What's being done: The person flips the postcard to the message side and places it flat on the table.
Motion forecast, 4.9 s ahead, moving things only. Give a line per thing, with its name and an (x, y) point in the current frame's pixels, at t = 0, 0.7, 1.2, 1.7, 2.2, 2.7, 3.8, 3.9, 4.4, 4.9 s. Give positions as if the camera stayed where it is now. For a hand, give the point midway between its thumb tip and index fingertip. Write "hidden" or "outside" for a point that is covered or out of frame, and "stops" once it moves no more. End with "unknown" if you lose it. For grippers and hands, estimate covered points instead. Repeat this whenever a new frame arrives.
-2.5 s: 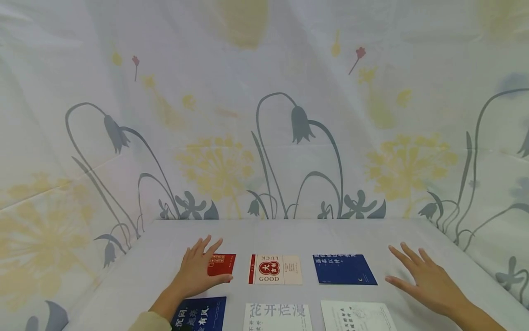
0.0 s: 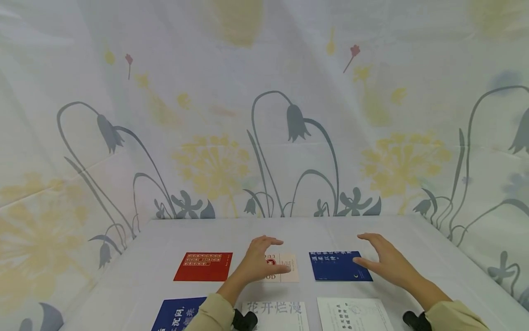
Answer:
dark blue postcard with crescent moon: (340, 266) (340, 266) (340, 266) (340, 266) (340, 265) (340, 265) (341, 261) (341, 260) (337, 250) (335, 245)
left hand: (288, 254) (304, 252) (313, 255) (323, 262) (328, 267) (326, 268) (318, 254) (318, 252) (313, 244) (311, 242)
right hand: (357, 246) (351, 248) (351, 254) (353, 260) (350, 265) (352, 267) (357, 252) (360, 248) stops

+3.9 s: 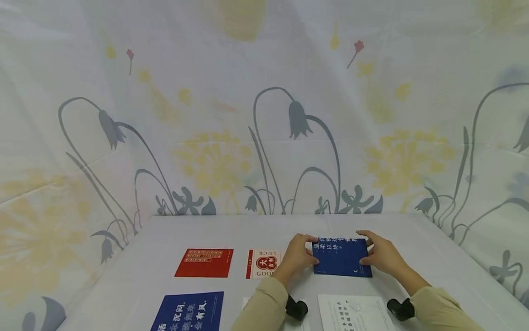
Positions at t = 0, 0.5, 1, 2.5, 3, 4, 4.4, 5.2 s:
dark blue postcard with crescent moon: (341, 257) (338, 247) (336, 243) (338, 239) (338, 242) (339, 246) (340, 249) (340, 258)
left hand: (319, 250) (314, 242) (312, 240) (313, 237) (312, 238) (313, 243) (313, 245) (314, 254)
right hand: (361, 246) (365, 243) (362, 245) (366, 234) (366, 237) (367, 243) (367, 246) (367, 256)

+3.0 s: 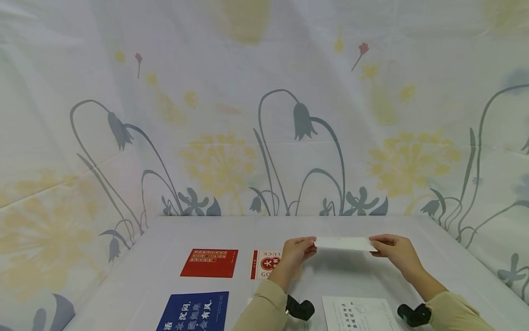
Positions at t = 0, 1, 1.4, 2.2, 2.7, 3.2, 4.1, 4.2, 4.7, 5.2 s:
dark blue postcard with crescent moon: (343, 244) (344, 248) (344, 250) (344, 260) (344, 263) stops
left hand: (317, 239) (318, 244) (317, 246) (319, 255) (319, 259) (319, 261) (319, 258) (319, 259) (323, 265) (326, 276)
right hand: (371, 239) (372, 245) (372, 248) (372, 258) (371, 263) (371, 265) (367, 258) (367, 258) (367, 263) (369, 274)

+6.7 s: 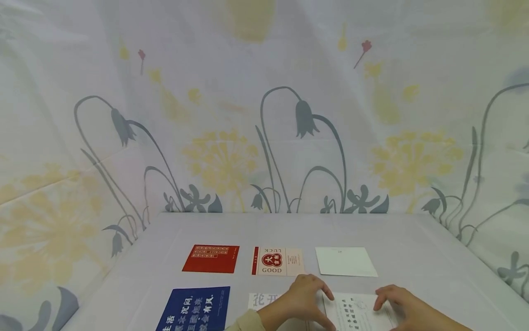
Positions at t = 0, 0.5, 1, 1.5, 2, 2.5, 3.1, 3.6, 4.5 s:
white postcard with small gray text: (362, 314) (362, 313) (361, 309) (359, 302) (357, 285) (359, 276) (362, 278) (359, 279) (362, 291)
left hand: (335, 313) (335, 314) (337, 312) (330, 294) (322, 267) (327, 277) stops
right hand: (382, 317) (381, 317) (383, 307) (385, 294) (391, 277) (391, 276) (395, 278) (394, 279) (393, 283)

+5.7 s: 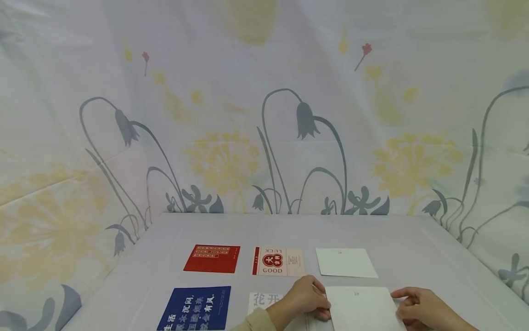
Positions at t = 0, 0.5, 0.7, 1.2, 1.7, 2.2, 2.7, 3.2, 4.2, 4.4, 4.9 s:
white postcard with small gray text: (364, 310) (362, 314) (361, 312) (348, 313) stops
left hand: (329, 297) (329, 298) (330, 297) (322, 285) (305, 273) (290, 268) (278, 263) (267, 259) (260, 255) (260, 258) (259, 264)

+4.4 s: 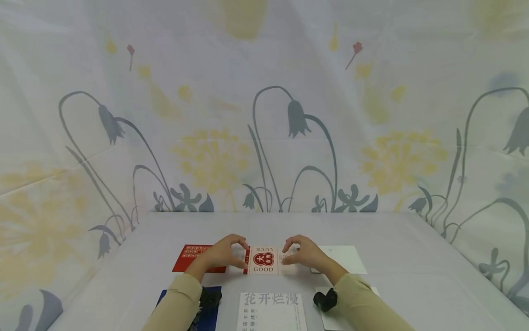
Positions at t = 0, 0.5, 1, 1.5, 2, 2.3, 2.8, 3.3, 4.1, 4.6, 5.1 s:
cream and red GOOD LUCK postcard: (269, 260) (269, 260) (269, 259) (269, 258) (270, 254) (269, 248) (270, 242) (268, 236) (265, 233) (266, 239) (265, 244)
left hand: (250, 257) (250, 263) (252, 264) (252, 261) (250, 252) (249, 243) (248, 237) (245, 233) (242, 233) (244, 236) (243, 240)
right hand: (285, 257) (287, 264) (287, 263) (288, 260) (290, 251) (291, 245) (294, 236) (294, 233) (294, 231) (292, 236) (291, 240)

